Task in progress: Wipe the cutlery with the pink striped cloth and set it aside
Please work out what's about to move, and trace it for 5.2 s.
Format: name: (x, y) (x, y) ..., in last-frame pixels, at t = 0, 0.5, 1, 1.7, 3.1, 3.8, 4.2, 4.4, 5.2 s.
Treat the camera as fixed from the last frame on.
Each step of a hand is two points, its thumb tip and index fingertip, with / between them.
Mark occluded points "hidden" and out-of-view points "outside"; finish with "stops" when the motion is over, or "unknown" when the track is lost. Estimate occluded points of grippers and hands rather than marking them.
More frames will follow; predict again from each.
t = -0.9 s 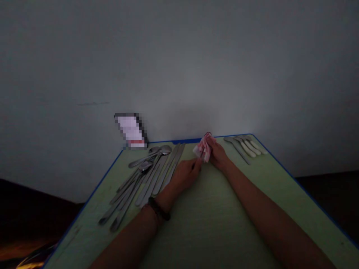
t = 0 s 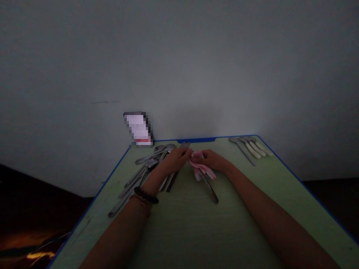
pink striped cloth: (201, 167) (201, 172) (208, 172) (215, 170) (215, 169) (206, 167) (200, 156) stops
long metal spoon: (203, 176) (188, 167) (177, 141) (239, 135) (241, 145) (243, 150) stops
long metal spoon: (149, 157) (149, 157) (149, 157) (149, 157) (149, 157) (149, 157) (155, 153) (158, 151) (168, 150)
left hand: (192, 152)/(190, 162) (178, 143)/(181, 148) (154, 122)/(160, 129) (212, 165)/(208, 154) (213, 166)/(209, 156) (187, 153)/(184, 148) (157, 167)/(154, 157) (161, 154)/(160, 152) (165, 153)/(166, 152)
right hand: (193, 161)/(194, 164) (193, 171)/(193, 173) (198, 167)/(194, 158) (237, 137)/(234, 135) (244, 148)/(240, 145) (210, 165)/(213, 162) (203, 154)/(208, 153) stops

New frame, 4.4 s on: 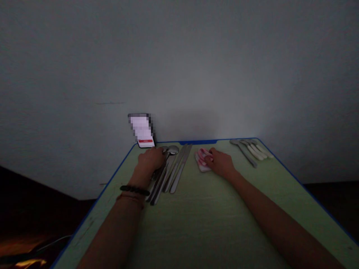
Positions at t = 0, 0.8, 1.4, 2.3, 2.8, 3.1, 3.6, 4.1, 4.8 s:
pink striped cloth: (203, 159) (204, 159) (216, 142) (212, 150) (210, 152) (215, 147) stops
long metal spoon: (162, 152) (173, 151) (201, 153) (210, 147) (209, 154) (214, 157) (212, 155) (214, 151) (214, 154)
left hand: (164, 156)/(163, 154) (167, 154)/(168, 154) (197, 157)/(196, 156) (199, 155)/(201, 160) (205, 160)/(205, 162) (207, 164)/(207, 165) (204, 162)/(205, 161) (203, 159)/(205, 158) (205, 161)/(208, 163)
right hand: (207, 158)/(211, 156) (207, 157)/(211, 156) (224, 142)/(223, 142) (221, 144)/(217, 148) (213, 151)/(214, 144) (220, 145)/(221, 143) stops

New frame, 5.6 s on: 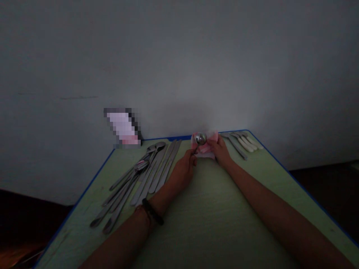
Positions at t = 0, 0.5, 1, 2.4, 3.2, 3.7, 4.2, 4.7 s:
pink striped cloth: (205, 145) (207, 143) hidden (206, 144) (206, 145) (212, 141) stops
left hand: (194, 158)/(197, 154) (191, 160)/(197, 152) (193, 158)/(196, 162) (196, 161)/(198, 164) stops
right hand: (209, 141)/(208, 136) (219, 133)/(212, 136) unknown

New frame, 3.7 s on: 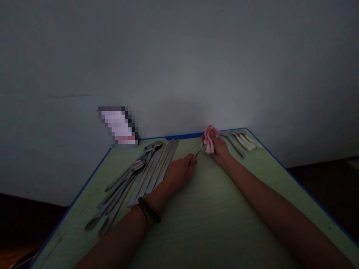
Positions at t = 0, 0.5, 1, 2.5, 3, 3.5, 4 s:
left hand: (195, 160)/(194, 163) (194, 160)/(195, 164) (194, 160)/(194, 164) (194, 161)/(194, 165) (194, 162)/(194, 165) (194, 162)/(195, 166) (193, 161)/(192, 171)
right hand: (212, 131)/(208, 133) (214, 128)/(205, 134) (213, 130)/(203, 135) (207, 132)/(203, 138) (207, 132)/(203, 138) (203, 139)/(203, 136) (212, 128)/(202, 133)

